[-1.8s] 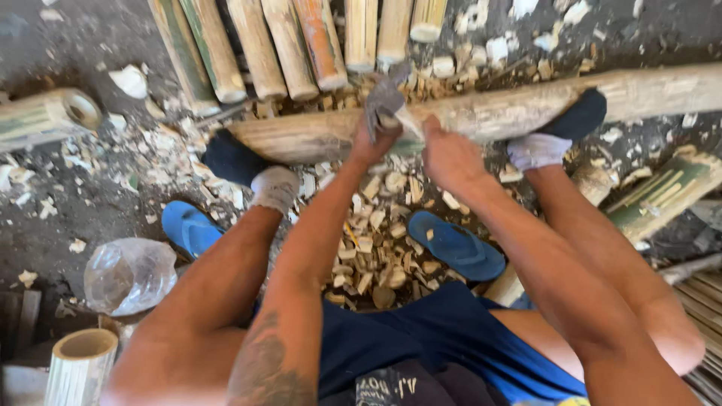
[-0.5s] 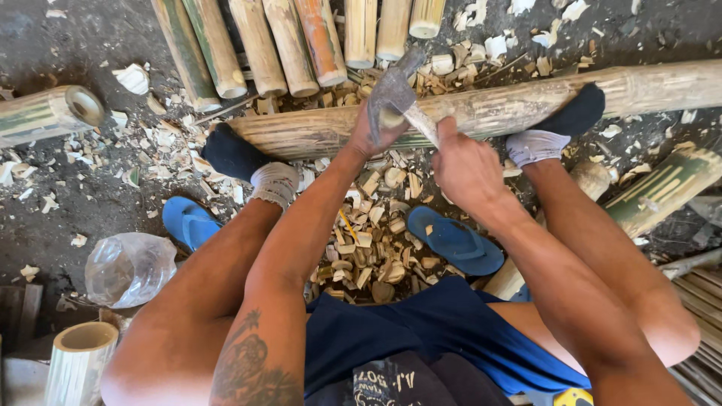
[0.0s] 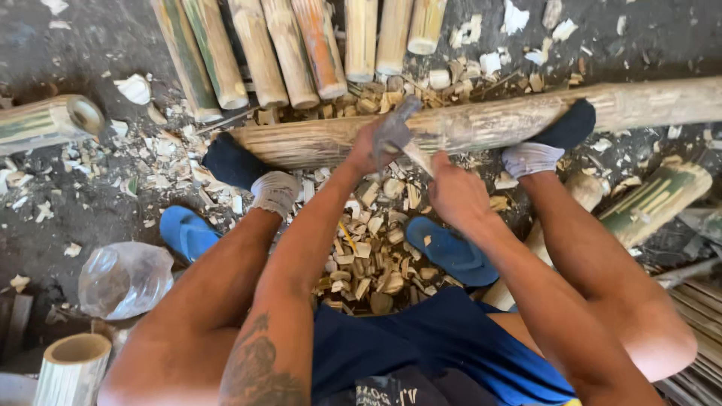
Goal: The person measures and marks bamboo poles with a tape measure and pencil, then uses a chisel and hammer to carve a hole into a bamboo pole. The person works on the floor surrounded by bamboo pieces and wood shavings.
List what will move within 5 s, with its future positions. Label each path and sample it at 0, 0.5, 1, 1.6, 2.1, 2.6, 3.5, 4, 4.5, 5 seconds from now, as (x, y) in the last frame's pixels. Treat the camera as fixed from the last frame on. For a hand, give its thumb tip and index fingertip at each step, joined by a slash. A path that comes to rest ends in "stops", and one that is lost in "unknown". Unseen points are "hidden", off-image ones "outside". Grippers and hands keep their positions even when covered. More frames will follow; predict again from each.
claw hammer with wooden handle: (416, 155) (448, 147) (459, 115) (479, 28) (477, 18) (441, 97) (409, 89) (395, 109) (451, 119) (407, 109)
chisel with wooden handle: (384, 147) (356, 54) (371, 66) (368, 69) (368, 80) (404, 121) (364, 89) (366, 117) (394, 91) (368, 106)
left hand: (397, 123)/(397, 104) (354, 27)/(326, 13) (393, 47)/(385, 29) (390, 67)/(388, 54) (389, 76)/(385, 59) (422, 127)/(416, 91) (389, 86)/(382, 53) (387, 104)/(386, 84) (419, 100)/(412, 70) (393, 102)/(379, 68)
right hand: (436, 176)/(442, 160) (449, 168)/(451, 160) (457, 138)/(457, 132) (476, 46)/(472, 32) (482, 44)/(481, 32) (444, 116)/(446, 106) (440, 108)/(442, 86) (424, 126)/(427, 109) (450, 142)/(454, 132) (429, 132)/(430, 115)

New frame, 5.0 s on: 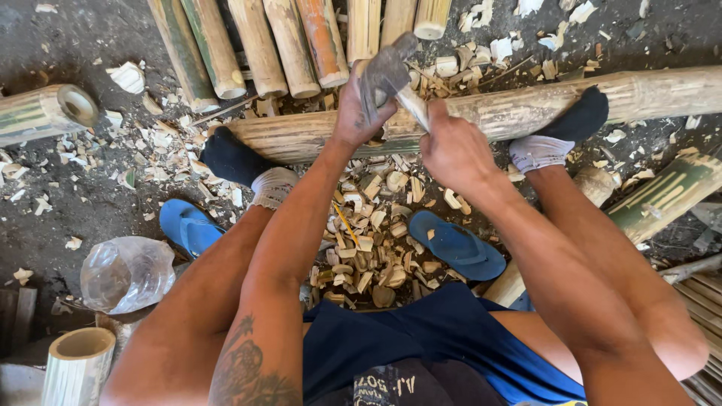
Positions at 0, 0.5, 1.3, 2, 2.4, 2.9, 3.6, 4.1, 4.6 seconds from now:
claw hammer with wooden handle: (413, 107) (394, 115) (429, 117) (409, 100) (434, 41) (406, 78) (448, 106) (439, 106) (411, 80)
chisel with wooden handle: (371, 101) (364, 115) (387, 81) (346, 102) (348, 105) (346, 111) (350, 84) (329, 101) (334, 105)
left hand: (397, 97)/(383, 61) (393, 106)/(370, 73) (415, 96)/(402, 63) (382, 98)/(360, 79) (377, 104)/(352, 81) (378, 103)/(370, 94) (375, 74)/(351, 55) (344, 84)/(323, 77) (353, 88)/(336, 82)
right hand: (435, 133)/(437, 114) (421, 140)/(417, 119) (440, 152)/(444, 137) (426, 132)/(427, 112) (430, 85)/(432, 47) (418, 121)/(417, 104) (450, 131)/(450, 124) (443, 133)/(441, 125) (422, 111)/(421, 97)

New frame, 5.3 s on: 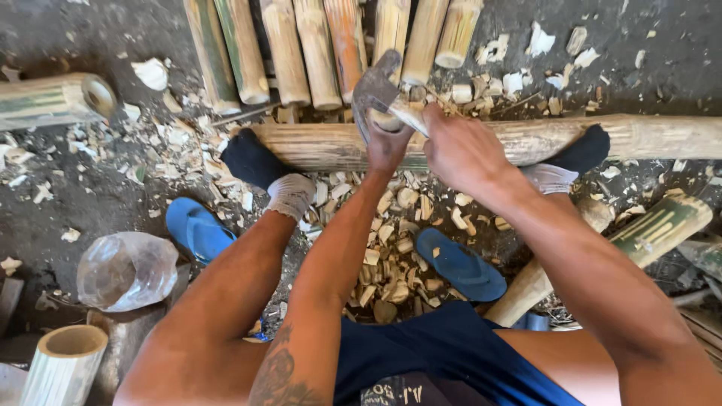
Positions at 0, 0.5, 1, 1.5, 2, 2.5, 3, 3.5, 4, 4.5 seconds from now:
claw hammer with wooden handle: (408, 116) (536, 65) (455, 114) (456, 116) (429, 126) (441, 135) (484, 88) (400, 106) (426, 130) (480, 118)
chisel with wooden handle: (387, 123) (385, 113) (415, 114) (414, 118) (392, 123) (385, 104) (380, 103) (379, 119) (389, 134) (395, 92)
left hand: (413, 112)/(382, 94) (409, 103)/(389, 92) (442, 109)/(431, 83) (436, 118)/(426, 96) (422, 131)/(407, 107) (403, 104)/(395, 106) (403, 93)/(394, 83) (406, 108)/(395, 95) (405, 120)/(395, 101) (421, 85)/(405, 68)
right hand: (439, 132)/(436, 115) (552, 93)/(548, 69) (477, 141)/(480, 128) (478, 149)/(483, 132) (459, 154)/(460, 141) (453, 165)/(463, 150) (482, 113)/(484, 104) (440, 116)/(436, 103) (451, 152)/(456, 135) (481, 144)/(485, 133)

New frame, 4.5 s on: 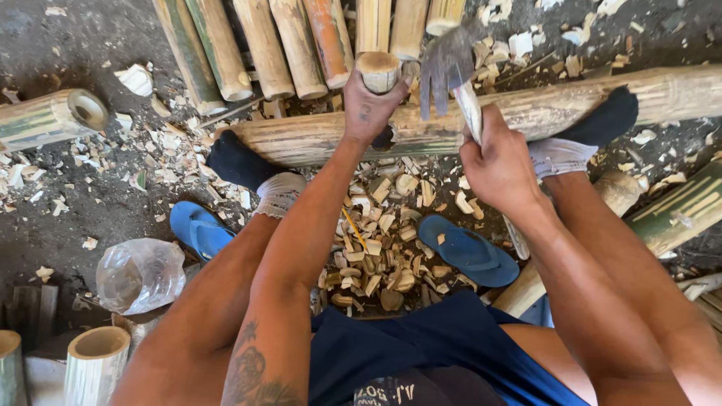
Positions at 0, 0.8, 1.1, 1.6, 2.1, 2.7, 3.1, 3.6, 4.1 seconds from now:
claw hammer with wooden handle: (469, 109) (405, 116) (423, 73) (436, 113) (464, 169) (488, 228) (488, 250) (425, 163) (448, 208)
chisel with wooden handle: (378, 86) (372, 116) (373, 102) (363, 101) (400, 140) (402, 173) (400, 169) (384, 146) (388, 175)
left hand: (406, 76)/(387, 58) (402, 104)/(385, 81) (399, 109)/(387, 96) (386, 95)/(370, 81) (425, 173)/(419, 140) (412, 207)/(429, 177) (420, 200)/(422, 167) (408, 185)/(411, 152) (381, 207)/(411, 180)
right hand: (472, 138)/(476, 126) (438, 130)/(440, 108) (448, 127)/(451, 109) (454, 150)/(459, 134) (459, 179)/(465, 169) (475, 235)/(484, 224) (441, 216)/(449, 206) (429, 187)/(440, 181) (442, 218)/(455, 212)

